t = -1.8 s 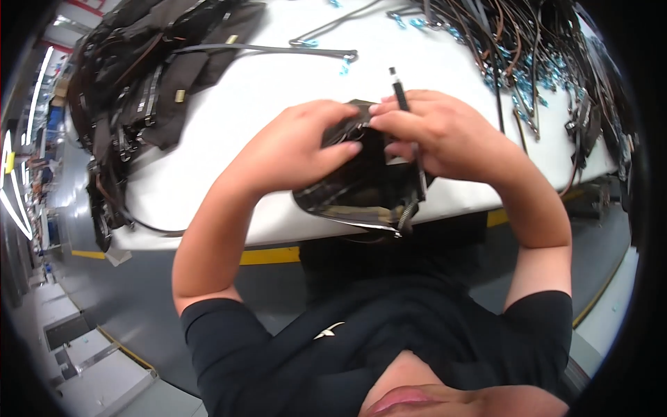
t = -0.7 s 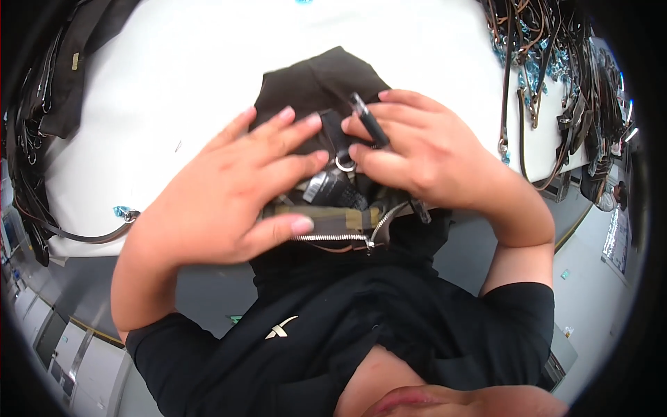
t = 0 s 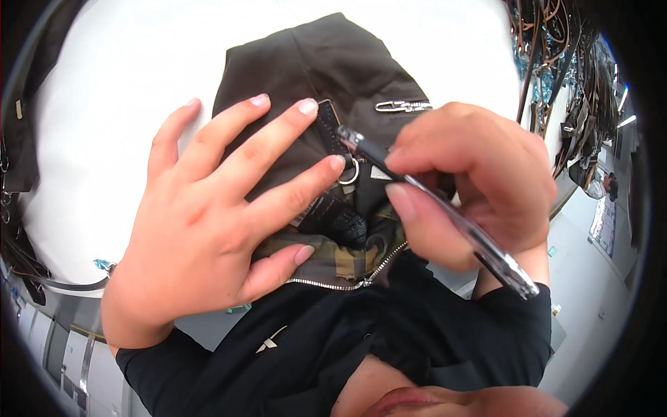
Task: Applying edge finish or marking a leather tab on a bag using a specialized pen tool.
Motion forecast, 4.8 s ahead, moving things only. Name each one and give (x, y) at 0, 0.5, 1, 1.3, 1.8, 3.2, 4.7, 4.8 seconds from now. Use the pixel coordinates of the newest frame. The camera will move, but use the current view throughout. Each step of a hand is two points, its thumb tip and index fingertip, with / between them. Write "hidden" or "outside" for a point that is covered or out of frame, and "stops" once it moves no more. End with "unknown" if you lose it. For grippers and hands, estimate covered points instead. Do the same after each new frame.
black and clear pen: (429, 203) (421, 209) (414, 201) (411, 201) (398, 197) (407, 214) (407, 190) (410, 217)
left hand: (289, 249)/(316, 171) (289, 256)/(306, 179) (287, 254)/(301, 181) (287, 257)/(293, 185) (287, 252)/(287, 186) (292, 254)/(295, 183) stops
right hand: (394, 190)/(406, 159) (392, 197)/(410, 188) (391, 186)/(408, 182) (386, 182)/(394, 179) (381, 174)/(392, 167) (375, 193)/(384, 192) (377, 165)/(389, 163) (381, 184)/(392, 184)

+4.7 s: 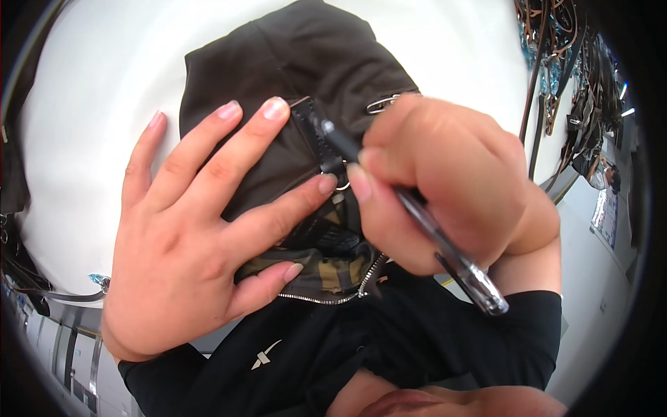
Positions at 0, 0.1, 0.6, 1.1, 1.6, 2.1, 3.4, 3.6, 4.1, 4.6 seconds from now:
black and clear pen: (404, 203) (408, 233) (403, 188) (408, 218) (440, 197) (411, 210) (399, 217) (402, 220) (395, 208) (392, 213)
right hand: (370, 172)/(383, 174) (375, 193)/(386, 197) (360, 155)/(369, 154) (375, 177)/(390, 179) (414, 265)/(426, 149) (406, 219)/(398, 197) (394, 212)/(383, 203) (398, 217)/(384, 210) (398, 202)/(380, 198) (396, 211)/(377, 200)

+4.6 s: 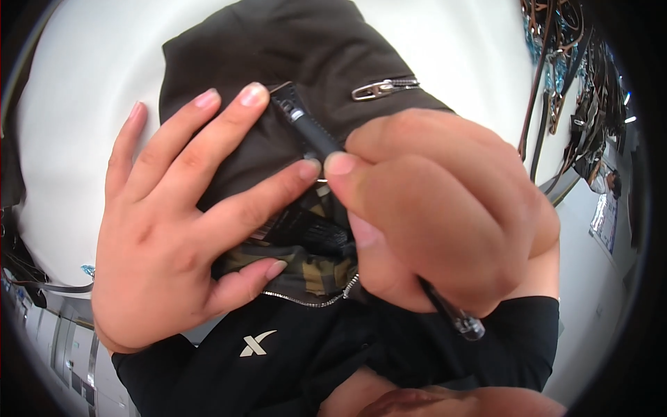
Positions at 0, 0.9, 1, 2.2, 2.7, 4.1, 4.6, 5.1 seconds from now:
black and clear pen: (375, 208) (382, 250) (382, 251) (382, 197) (538, 89) (448, 112) (570, 82) (538, 155)
dark brown zippered bag: (304, 151) (307, 152) (306, 153) (304, 144) (314, 148) (204, 50) (204, 88) (282, 293)
left hand: (260, 265)/(268, 177) (263, 262)/(267, 179) (262, 262)/(268, 180) (267, 262)/(261, 182) (269, 255)/(277, 160) (146, 184)/(176, 54) (192, 296)/(178, 105) (159, 303)/(209, 99)
right hand: (380, 207)/(357, 194) (376, 232)/(361, 231) (373, 235)/(359, 233) (383, 196)/(360, 184) (560, 186)/outside (329, 212)/(402, 82) (544, 145)/(518, 31) (381, 265)/(527, 172)

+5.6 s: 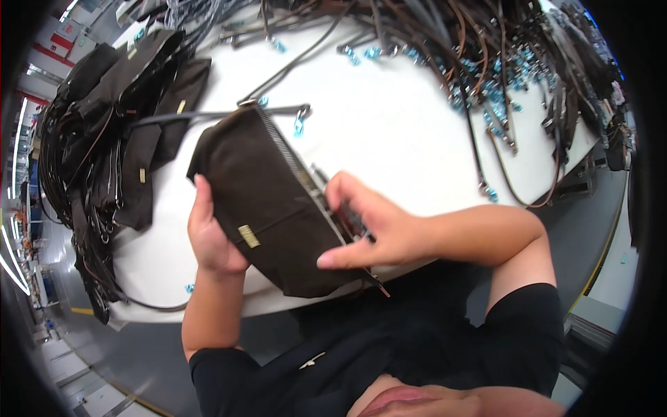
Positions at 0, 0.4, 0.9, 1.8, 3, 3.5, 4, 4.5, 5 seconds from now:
black and clear pen: (344, 205) (381, 136) (373, 127) (364, 117) (541, 115) (341, 201) (315, 192) (333, 184) (349, 158)
dark brown zippered bag: (279, 203) (311, 144) outside hidden hidden hidden hidden hidden hidden
dark brown zippered bag: (132, 175) (132, 175) (132, 175) (130, 173) (517, 93) (358, 250) (342, 242) (354, 244) (358, 249)
left hand: (198, 177)/(241, 151) (222, 171)/(252, 157) (248, 173)/(279, 165) (160, 175)/(143, 167) (379, 348)/(396, 325) (298, 173)/(302, 183) (269, 173)/(268, 161) (290, 182)/(283, 163) (311, 192)/(292, 204)
right hand: (325, 259)/(335, 211) (361, 164)/(372, 136) unknown

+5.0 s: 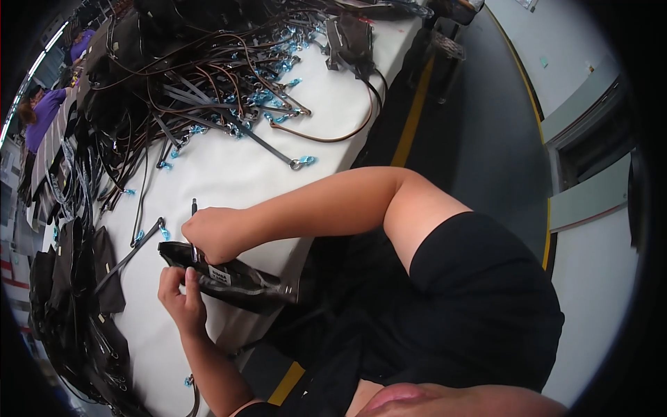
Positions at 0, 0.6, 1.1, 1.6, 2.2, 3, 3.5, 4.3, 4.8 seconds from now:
black and clear pen: (195, 231) (197, 202) (205, 215) (208, 202) (217, 230) (201, 215) (215, 224) (237, 238) (233, 236)
dark brown zippered bag: (229, 279) (215, 257) (212, 279) (232, 283) (227, 277) (219, 254) (219, 254) (231, 252) (233, 254)
left hand: (188, 268)/(187, 282) (193, 287)/(166, 262) (162, 288)/(168, 274) (210, 276)/(208, 271) (201, 272)/(197, 267) (200, 291)/(201, 256) (244, 295)/(223, 259) (241, 290)/(229, 267) (243, 289)/(229, 271)
right hand: (212, 254)/(205, 239) (214, 211)/(198, 202) (227, 228)/(209, 243) (225, 248)/(211, 227) (226, 259)/(215, 249) (218, 220)/(210, 222) (236, 256)/(221, 239) (244, 239)/(228, 238) (237, 238)/(224, 235)

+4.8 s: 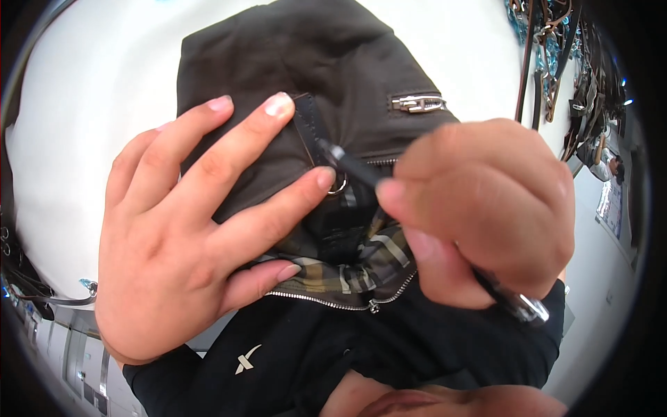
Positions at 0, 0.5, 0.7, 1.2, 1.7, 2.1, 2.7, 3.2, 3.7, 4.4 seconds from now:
black and clear pen: (427, 227) (395, 186) (423, 215) (413, 201) (418, 237) (423, 204) (418, 234) (422, 186) (427, 240) (430, 219)
dark brown zippered bag: (318, 156) (311, 158) (310, 160) (314, 153) (309, 157) (310, 155) (302, 154) (304, 152) (308, 154) (301, 156)
left hand: (295, 267)/(277, 182) (298, 266)/(277, 180) (295, 267)/(269, 184) (299, 266)/(280, 187) (292, 268)/(261, 195) (292, 267)/(256, 197) (293, 266)/(246, 204) (295, 266)/(249, 199) (296, 261)/(248, 194) (297, 266)/(247, 201)
right hand: (411, 209)/(406, 184) (394, 194)/(379, 170) (399, 196)/(386, 176) (407, 202)/(391, 181) (413, 217)/(400, 199) (403, 204)/(392, 182) (414, 200)/(413, 171) (403, 178)/(383, 161) (397, 196)/(390, 179) (413, 206)/(387, 174)

